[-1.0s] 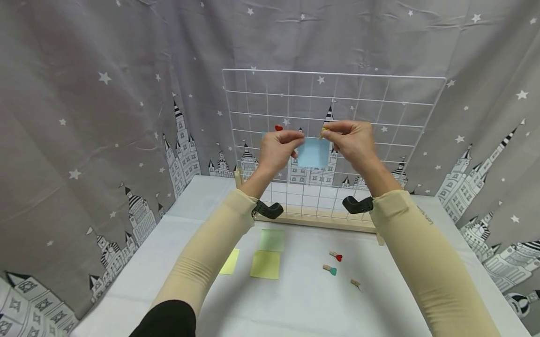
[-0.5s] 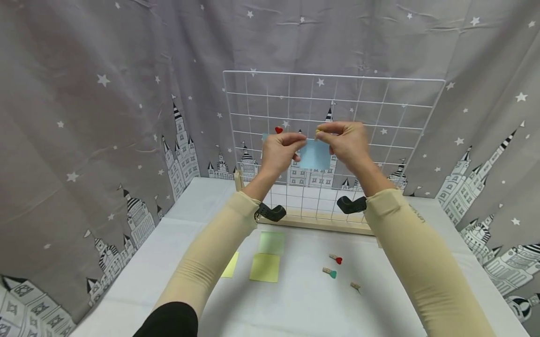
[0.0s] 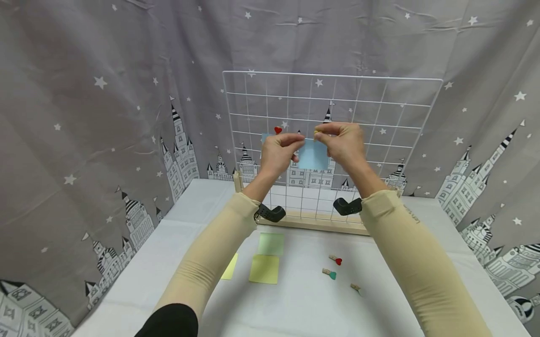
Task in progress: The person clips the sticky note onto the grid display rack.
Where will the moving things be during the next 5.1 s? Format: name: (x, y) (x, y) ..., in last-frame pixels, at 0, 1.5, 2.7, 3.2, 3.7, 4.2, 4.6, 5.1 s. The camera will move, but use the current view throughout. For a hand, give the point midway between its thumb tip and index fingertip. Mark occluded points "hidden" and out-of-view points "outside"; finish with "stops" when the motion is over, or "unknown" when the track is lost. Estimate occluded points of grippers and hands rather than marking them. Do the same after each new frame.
left hand: (294, 140) (295, 139) (295, 139) (293, 142) (289, 146) (284, 155) (275, 162) (261, 177)
right hand: (305, 132) (303, 130) (308, 129) (314, 132) (320, 135) (330, 147) (336, 158) (343, 186)

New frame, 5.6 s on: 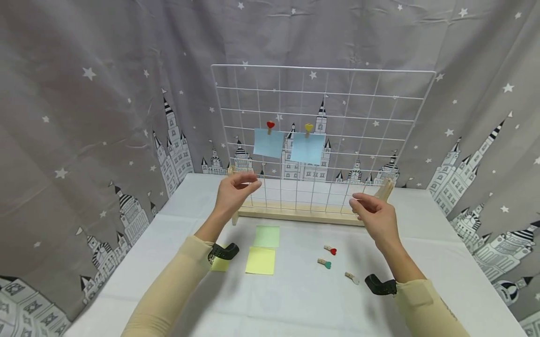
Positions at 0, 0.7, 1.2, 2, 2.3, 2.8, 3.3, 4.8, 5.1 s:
left hand: (249, 180) (247, 200) (247, 213) (250, 218) (250, 219) stops
right hand: (341, 197) (342, 220) (333, 231) (335, 244) (340, 254) (340, 262) (340, 268) (342, 274) (345, 268)

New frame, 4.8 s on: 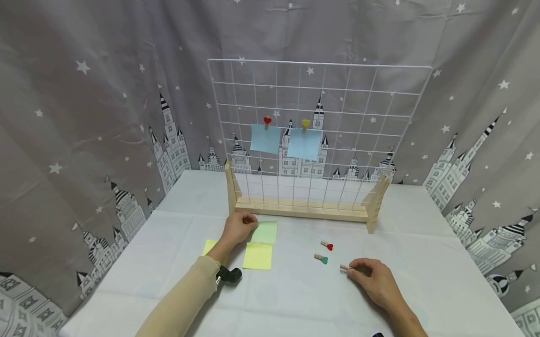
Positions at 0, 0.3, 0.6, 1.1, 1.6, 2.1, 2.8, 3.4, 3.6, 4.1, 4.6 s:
green sticky note: (264, 232) (264, 231) (265, 228) (265, 222) (272, 216) (279, 211) (292, 206) (305, 203) (309, 202) (318, 197) (327, 192)
white heart clothespin: (345, 269) (349, 263) (351, 258) (354, 255) (359, 243) (361, 230) (364, 215) (364, 204) (366, 203) (367, 199) (367, 193)
left hand: (247, 222) (247, 220) (246, 218) (246, 211) (255, 204) (262, 199) (276, 192) (288, 189) (293, 188) (300, 183) (309, 178)
right hand: (338, 269) (341, 263) (343, 257) (346, 251) (349, 238) (352, 227) (354, 211) (354, 202) (356, 198) (358, 191) (358, 186)

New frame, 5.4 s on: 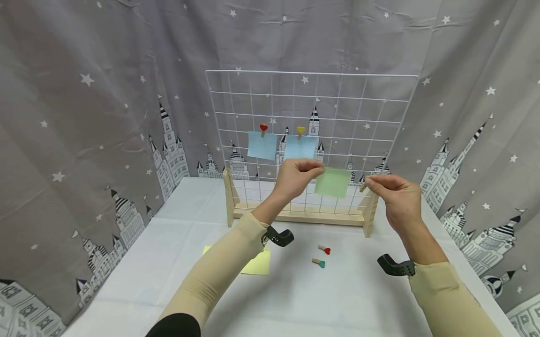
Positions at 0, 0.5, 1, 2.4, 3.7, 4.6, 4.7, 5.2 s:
green sticky note: (332, 183) (338, 171) (343, 165) (341, 153) stops
white heart clothespin: (364, 186) (365, 174) (365, 160) (351, 136) (345, 134) stops
left hand: (313, 168) (319, 158) (324, 151) (323, 140) stops
right hand: (357, 178) (357, 167) (359, 153) (344, 129) (337, 128) stops

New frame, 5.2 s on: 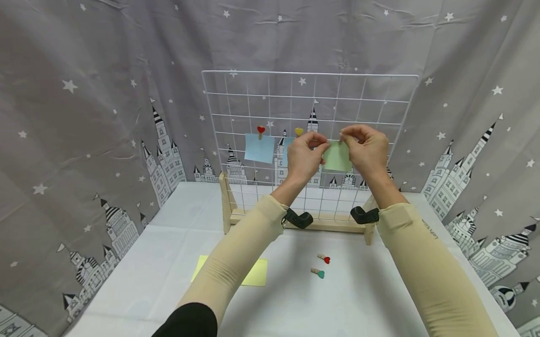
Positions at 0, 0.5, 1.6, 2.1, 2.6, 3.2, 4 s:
left hand: (319, 143) (319, 144) (316, 148) (315, 150) (311, 158) (298, 174) (268, 186)
right hand: (331, 133) (331, 134) (333, 136) (337, 139) (339, 148) (337, 169) (337, 190)

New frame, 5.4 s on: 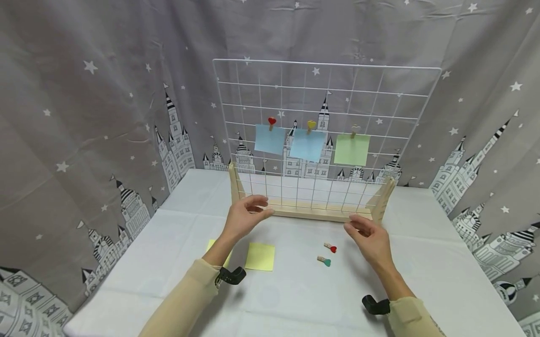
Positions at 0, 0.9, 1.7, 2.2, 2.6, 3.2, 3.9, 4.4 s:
left hand: (260, 205) (254, 220) (253, 234) (249, 241) (248, 243) (244, 245) (244, 241) (245, 236)
right hand: (337, 220) (332, 230) (327, 240) (324, 243) (322, 245) (322, 248) (324, 246) (330, 239)

